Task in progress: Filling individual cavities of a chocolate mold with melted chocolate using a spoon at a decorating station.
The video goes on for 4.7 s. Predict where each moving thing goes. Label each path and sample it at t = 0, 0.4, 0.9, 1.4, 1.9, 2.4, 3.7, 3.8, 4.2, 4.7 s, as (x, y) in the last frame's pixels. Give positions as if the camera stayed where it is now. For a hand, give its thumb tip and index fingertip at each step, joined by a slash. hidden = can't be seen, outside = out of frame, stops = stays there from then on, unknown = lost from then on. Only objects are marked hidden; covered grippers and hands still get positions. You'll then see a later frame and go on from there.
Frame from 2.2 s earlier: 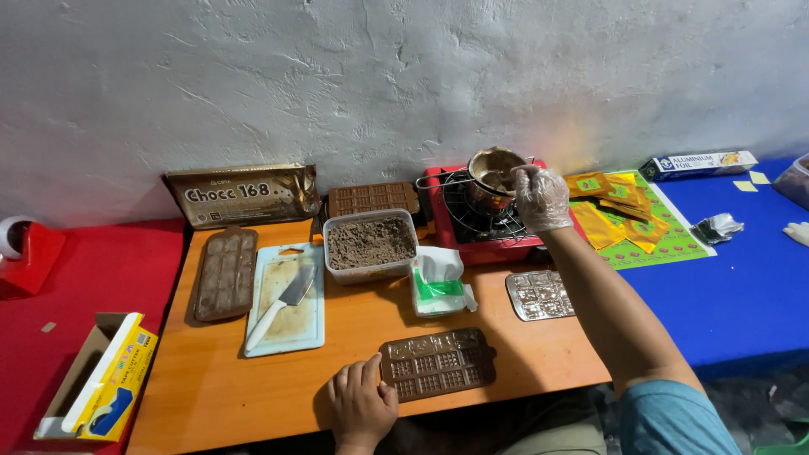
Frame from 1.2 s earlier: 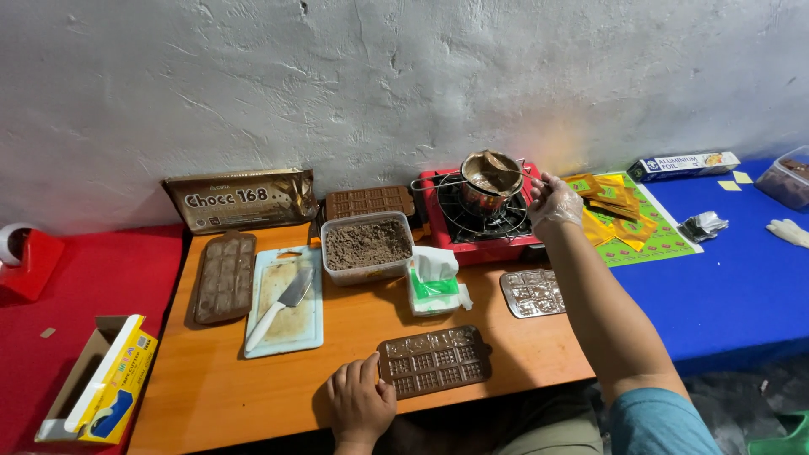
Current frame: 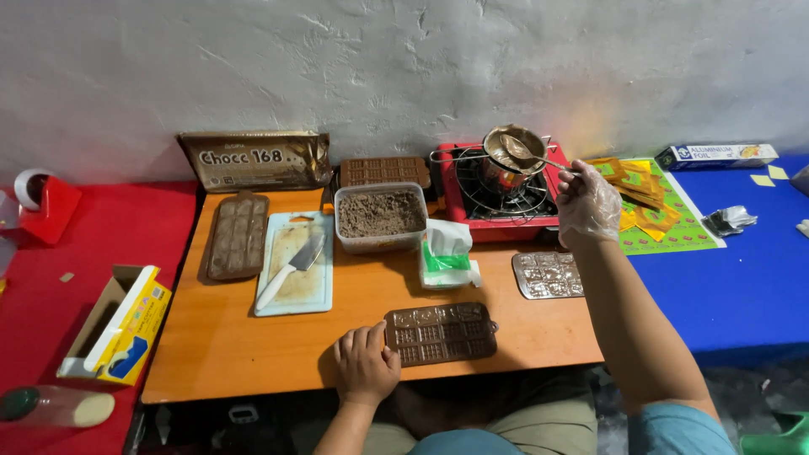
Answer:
chocolate-coated metal spoon: (538, 158) (465, 290) (425, 339) (428, 336) (422, 343) (422, 345) (424, 346) (431, 342) (412, 348) (433, 344)
right hand: (577, 164)/(574, 169) (510, 283)/(495, 280) (449, 346)/(438, 340) (456, 341)/(447, 337) (449, 347)/(442, 342) (450, 351)/(444, 347) (457, 356)/(452, 353) (456, 353)/(451, 350) (436, 351)/(433, 348) (458, 355)/(453, 352)

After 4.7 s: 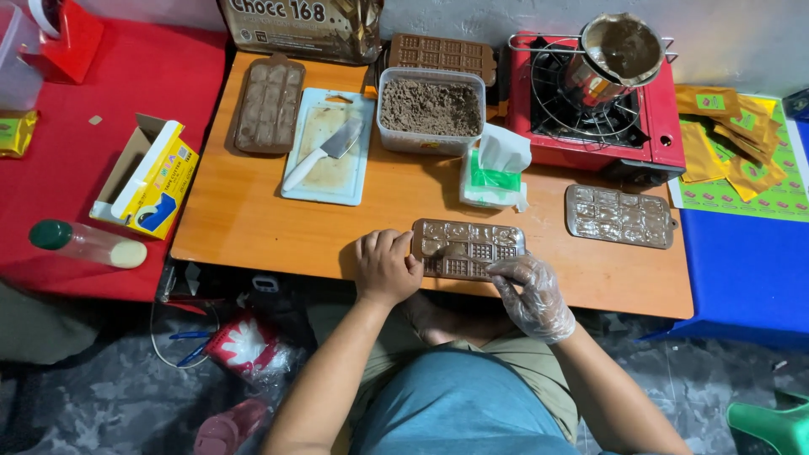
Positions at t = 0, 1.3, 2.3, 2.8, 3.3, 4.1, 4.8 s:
chocolate-coated metal spoon: (469, 258) (459, 256) (472, 260) (472, 258) (449, 255) (473, 261) (469, 257)
right hand: (494, 275)/(488, 271) (484, 273)/(479, 269) (498, 280)/(493, 274) (498, 274)/(494, 270) (470, 267)/(467, 263) (499, 274)/(493, 272) (508, 265)/(500, 265)

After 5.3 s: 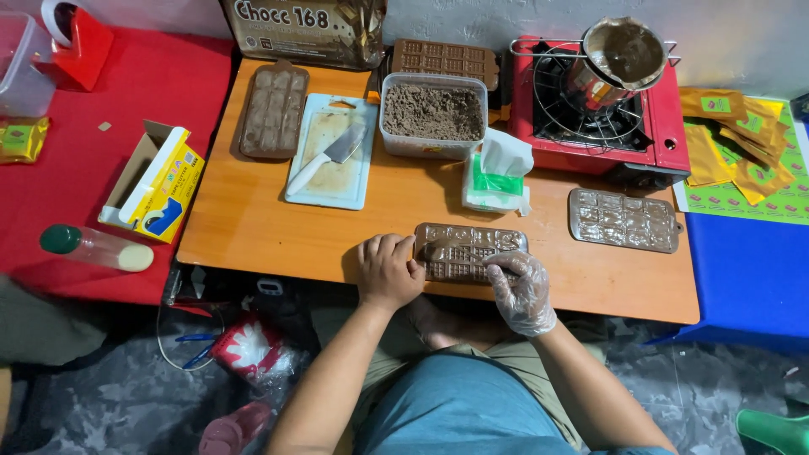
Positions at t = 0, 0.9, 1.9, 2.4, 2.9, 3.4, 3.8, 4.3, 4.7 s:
right hand: (492, 264)/(486, 262) (488, 263)/(482, 262) (488, 288)/(476, 277) (474, 284)/(463, 272) (471, 284)/(460, 273) (473, 286)/(461, 274) (473, 291)/(462, 279) (490, 290)/(479, 279) (475, 288)/(465, 278)

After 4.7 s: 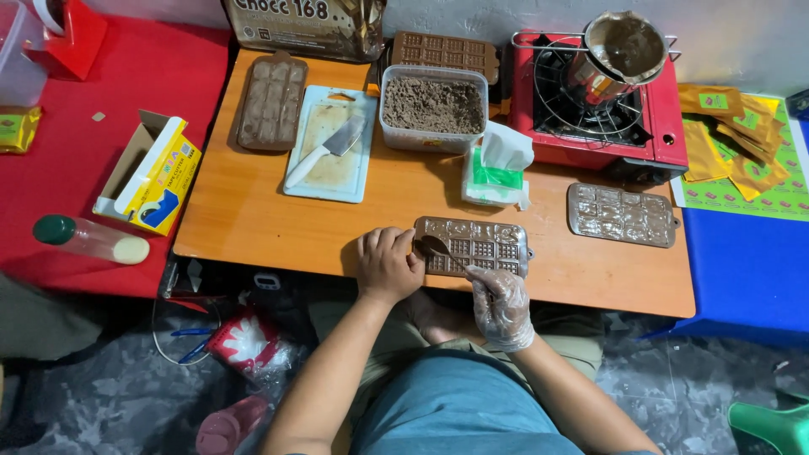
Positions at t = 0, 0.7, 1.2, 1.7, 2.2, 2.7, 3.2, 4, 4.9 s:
chocolate-coated metal spoon: (453, 259) (476, 255) (474, 257) (469, 252) (448, 250) (458, 256) (454, 263) (473, 270) (468, 273)
right hand: (475, 281)/(465, 271) (500, 276)/(488, 268) (496, 280)/(484, 273) (491, 276)/(481, 265) (468, 272)/(460, 260) (481, 283)/(475, 274) (475, 287)/(469, 282) (503, 290)/(499, 285) (491, 296)/(486, 291)

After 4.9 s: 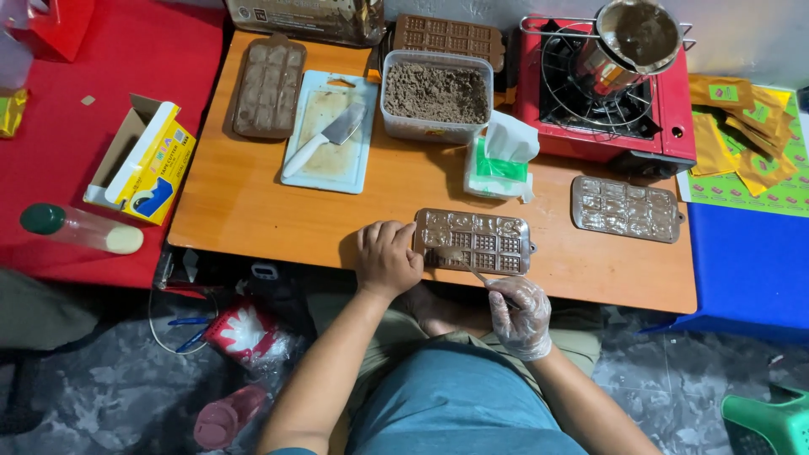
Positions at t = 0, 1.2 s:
chocolate-coated metal spoon: (470, 268) (712, 74)
right hand: (493, 292)/(488, 287) (778, 113)/(757, 103)

